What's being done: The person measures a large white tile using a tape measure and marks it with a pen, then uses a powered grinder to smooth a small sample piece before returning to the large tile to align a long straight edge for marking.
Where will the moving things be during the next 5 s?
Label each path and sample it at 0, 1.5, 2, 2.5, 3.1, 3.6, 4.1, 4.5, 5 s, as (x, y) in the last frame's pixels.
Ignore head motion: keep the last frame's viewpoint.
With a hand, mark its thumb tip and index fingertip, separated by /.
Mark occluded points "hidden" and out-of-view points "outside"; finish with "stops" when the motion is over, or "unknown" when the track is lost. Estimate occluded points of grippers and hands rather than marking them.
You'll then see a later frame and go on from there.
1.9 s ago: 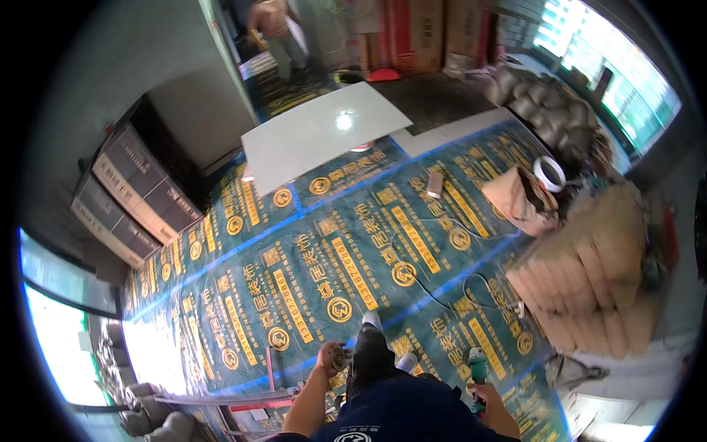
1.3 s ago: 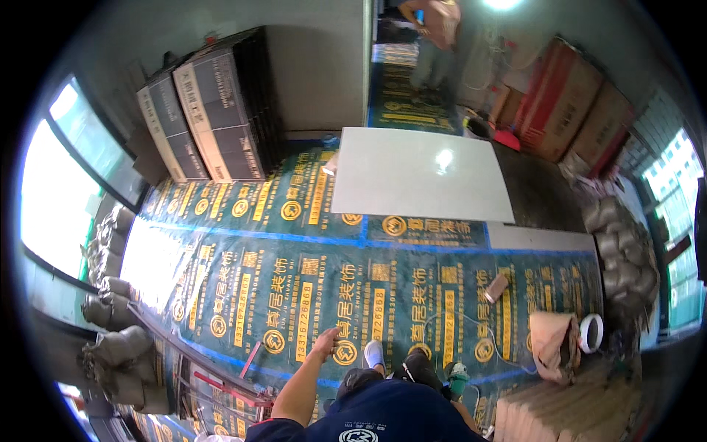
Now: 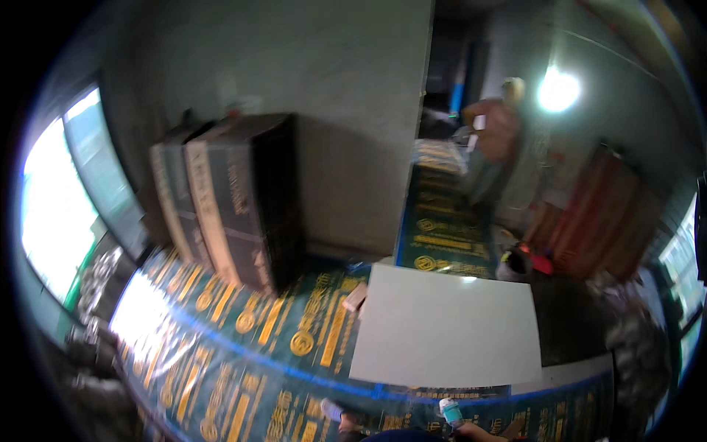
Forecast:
teal cordless angle grinder: (452, 414) (326, 237) (312, 250) (297, 272) (294, 252) (295, 231) (282, 238) (279, 246) (276, 250)
dark gray cutting disc: hidden (318, 216) (327, 229) (316, 255) (319, 233) (338, 219) (325, 230) (318, 243) (318, 248)
left hand: (332, 433)/(333, 438) (238, 164)/(235, 158) (276, 124)/(274, 118) (284, 124)/(285, 121) (288, 205)/(299, 205) (318, 226)/(329, 205) (309, 237)/(319, 222) (305, 246)/(318, 236) (300, 256)/(314, 246)
right hand: (452, 430)/(451, 432) (315, 254)/(325, 251) (288, 256)/(305, 261) (272, 274)/(288, 282) (277, 260)/(295, 262) (284, 236)/(307, 246) (267, 232)/(274, 247) (271, 246)/(270, 256) (330, 244)/(327, 250)

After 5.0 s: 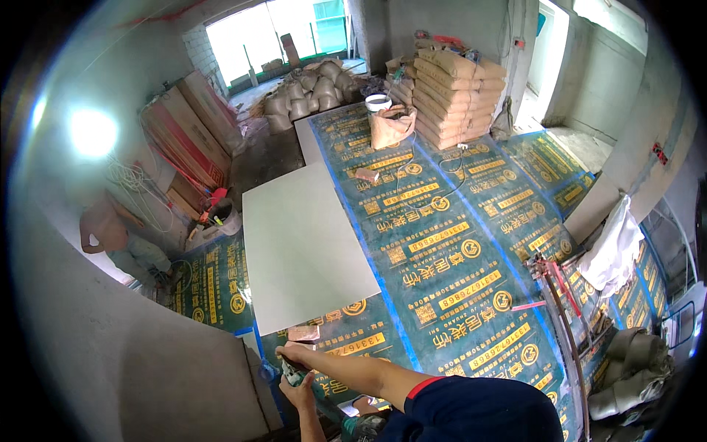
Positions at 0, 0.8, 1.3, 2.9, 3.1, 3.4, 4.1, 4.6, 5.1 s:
teal cordless angle grinder: (324, 404) (337, 393) (337, 391) (307, 355) (311, 354) (312, 358) (329, 390) (346, 385) (344, 390)
dark gray cutting disc: (289, 362) (302, 347) (305, 343) (304, 336) (308, 333) (310, 337) stops
left hand: (314, 367)/(290, 364) (327, 367)/(310, 363) (324, 357)/(307, 354) (313, 351)/(303, 349) (320, 346)/(308, 342) (324, 352)/(299, 352) (324, 354)/(305, 348) (332, 354)/(313, 350) (329, 358)/(304, 353)
right hand: (279, 346)/(285, 353) (297, 354)/(302, 342) (305, 334)/(315, 335) (295, 331)/(308, 340) (307, 330)/(314, 333) (309, 335)/(313, 335) (312, 340)/(312, 340) (312, 330)/(322, 335) (309, 333)/(324, 339)

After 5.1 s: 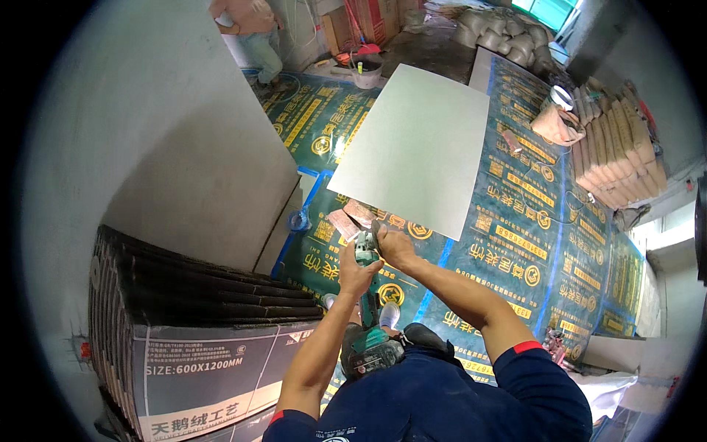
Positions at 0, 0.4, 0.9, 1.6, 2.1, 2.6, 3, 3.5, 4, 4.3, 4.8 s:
right hand: (380, 228)/(384, 243) (378, 232)/(381, 245) (380, 228)/(385, 241) (378, 222)/(381, 245) (375, 228)/(383, 241) (372, 227)/(380, 230) (374, 223)/(384, 228) (373, 237)/(378, 231) stops

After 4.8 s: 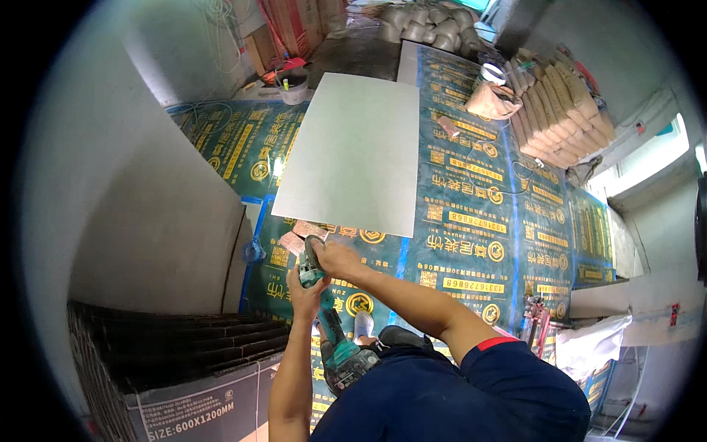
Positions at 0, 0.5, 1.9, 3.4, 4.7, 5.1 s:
right hand: (314, 241)/(327, 253) (318, 252)/(325, 249) (321, 245)/(327, 246) (312, 254)/(319, 252) stops

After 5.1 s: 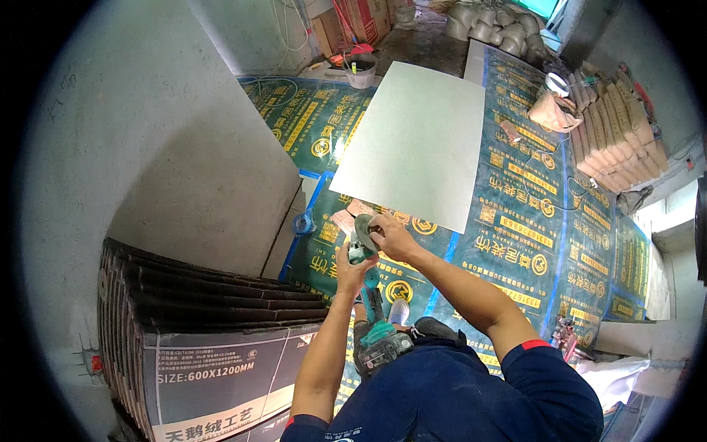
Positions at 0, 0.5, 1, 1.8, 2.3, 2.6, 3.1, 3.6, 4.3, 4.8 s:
teal cordless angle grinder: (371, 301) (369, 300) (369, 299) (367, 298) (352, 299) (329, 286) (131, 309) (152, 364) (149, 342) (150, 336)
dark gray cutting disc: (367, 232) (365, 232) (366, 231) (363, 231) (382, 227) (367, 209) (160, 207) (114, 299) (108, 308) (103, 315)
small metal lock nut: hidden hidden hidden (386, 242) hidden hidden hidden hidden hidden (99, 323)
left hand: (377, 256)/(358, 241) (375, 256)/(356, 241) (376, 256)/(356, 241) (369, 255)/(350, 240) (354, 254)/(328, 242) (322, 246)/(297, 236) (114, 306)/(97, 289) (117, 359)/(116, 351) (116, 332)/(117, 336) (113, 327)/(115, 331)
right hand: (369, 232)/(374, 227) (366, 232)/(371, 225) (370, 231)/(374, 226) (383, 229)/(381, 235) (394, 224)/(400, 226) (377, 206)/(376, 212) (170, 198)/(174, 200) (110, 295)/(108, 282) (97, 333)/(92, 325) (92, 320)/(97, 322)

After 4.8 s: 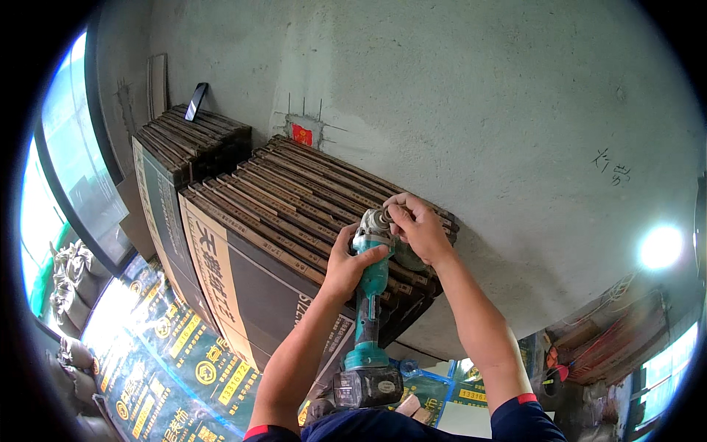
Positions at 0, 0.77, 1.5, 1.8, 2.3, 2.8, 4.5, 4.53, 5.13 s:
yellowish grinding disc: hidden hidden (417, 210) (407, 206) (387, 216) (387, 217) (376, 217) stops
right hand: (392, 206)/(385, 210) (376, 219)/(391, 214) (420, 203)/(433, 208) (422, 197)/(421, 199) (398, 204)/(401, 206) (433, 208)/(429, 213) (388, 225)/(383, 208) (388, 225)/(383, 207) (375, 216)/(399, 214)

